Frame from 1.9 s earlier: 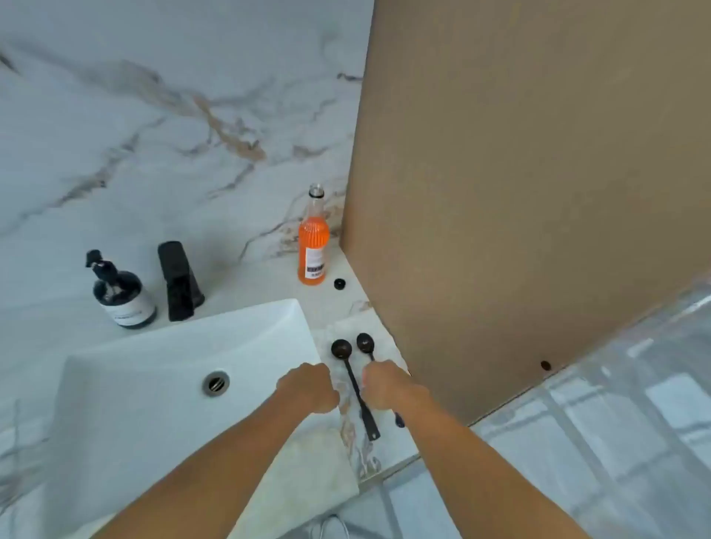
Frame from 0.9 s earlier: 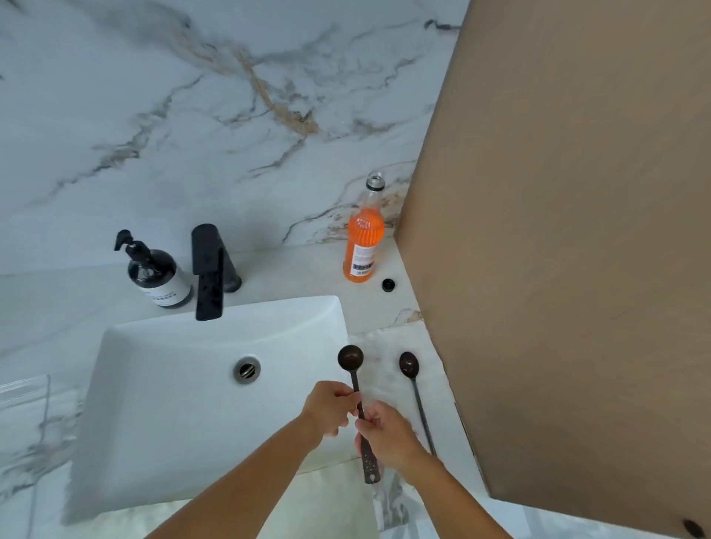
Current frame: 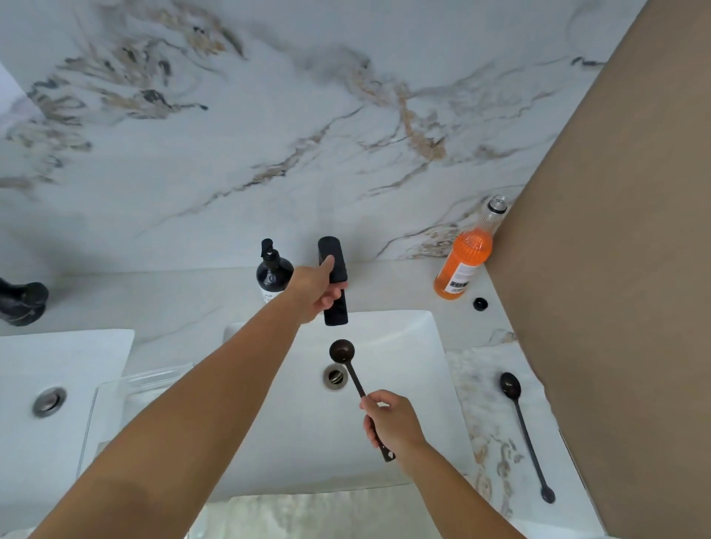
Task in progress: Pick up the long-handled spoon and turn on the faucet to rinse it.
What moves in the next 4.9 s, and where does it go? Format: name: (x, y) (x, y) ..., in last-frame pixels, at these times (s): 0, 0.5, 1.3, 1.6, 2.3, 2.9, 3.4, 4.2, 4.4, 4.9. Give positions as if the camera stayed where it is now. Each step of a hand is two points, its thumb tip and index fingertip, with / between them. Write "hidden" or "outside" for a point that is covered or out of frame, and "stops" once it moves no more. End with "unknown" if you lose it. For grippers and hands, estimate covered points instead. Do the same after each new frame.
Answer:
dark round-bowled spoon with perforated handle: (363, 397) (360, 387) (365, 386) (364, 383) (370, 365) (369, 358) (360, 383) (366, 384) (370, 379) (360, 391)
left hand: (334, 259)/(338, 277) (335, 254)/(344, 269) (346, 340)/(355, 351) (344, 341)/(348, 349) (343, 352)/(353, 339) (346, 339)/(345, 325) (339, 339)/(349, 344) (334, 349)/(334, 353) (339, 345)/(344, 338) (348, 354)/(356, 347)
right hand: (367, 404)/(363, 415) (364, 392)/(359, 402) (369, 388)/(362, 398) (367, 388)/(363, 399) (379, 370)/(380, 380) (390, 377)/(380, 346) (368, 394)/(356, 403) (376, 392)/(362, 400) (381, 388)/(367, 395) (366, 404)/(355, 411)

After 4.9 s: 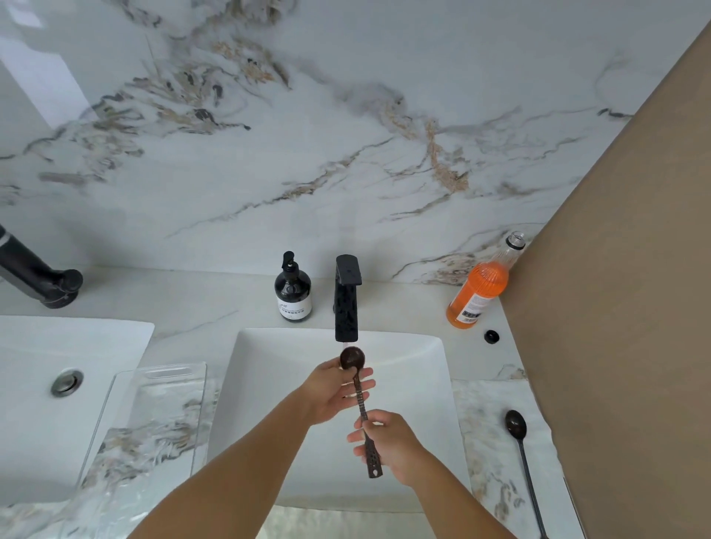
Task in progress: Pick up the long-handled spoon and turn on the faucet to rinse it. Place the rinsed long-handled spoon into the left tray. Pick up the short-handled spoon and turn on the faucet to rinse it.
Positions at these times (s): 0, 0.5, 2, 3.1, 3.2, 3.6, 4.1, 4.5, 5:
dark round-bowled spoon with perforated handle: (362, 410) (361, 380) (168, 474) (168, 459) stops
slim dark double-ended spoon: (529, 478) (529, 478) (529, 478) (529, 478) (529, 478) (529, 482) (409, 434) (355, 407) (355, 402)
left hand: (354, 371)/(363, 365) (358, 372)/(374, 355) (167, 442)/(174, 443) (343, 412)/(334, 423) (357, 419)/(348, 429) (398, 436)/(394, 444) (375, 377)/(375, 392) (341, 368)/(344, 370) (347, 353)/(352, 359)
right hand: (366, 424)/(355, 430) (363, 401)/(349, 408) (368, 451)/(368, 460) (454, 446)/(450, 454) (515, 444)/(515, 446) (524, 472)/(530, 481) (403, 423)/(408, 432) (354, 399)/(357, 405) (355, 395)/(357, 398)

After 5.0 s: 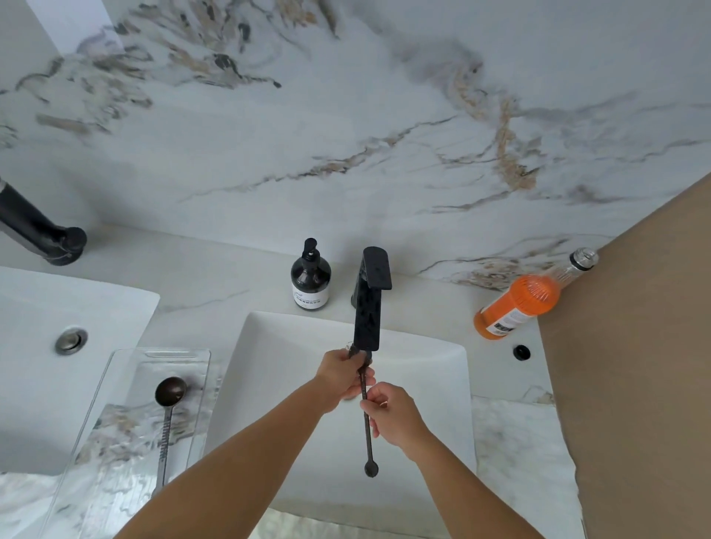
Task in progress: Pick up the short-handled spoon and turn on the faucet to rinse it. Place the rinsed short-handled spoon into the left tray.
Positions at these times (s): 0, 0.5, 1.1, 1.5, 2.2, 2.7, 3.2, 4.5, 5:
slim dark double-ended spoon: (367, 413) (355, 414) (337, 393) (334, 410) (348, 430) (352, 428) (371, 411) (158, 473) (179, 470)
left hand: (363, 355)/(368, 363) (361, 350)/(363, 364) (349, 375)/(357, 395) (343, 372)/(353, 396) (346, 394)/(362, 393) (357, 363)/(373, 391) (389, 408)/(385, 414) (167, 462)/(169, 459) (184, 461)/(184, 450)
right hand: (367, 403)/(369, 408) (357, 383)/(359, 380) (361, 350)/(361, 343) (371, 347)/(377, 351) (400, 358)/(389, 347) (348, 442)/(333, 461) (348, 425)/(340, 420) (374, 512)/(368, 520) (373, 517)/(366, 516)

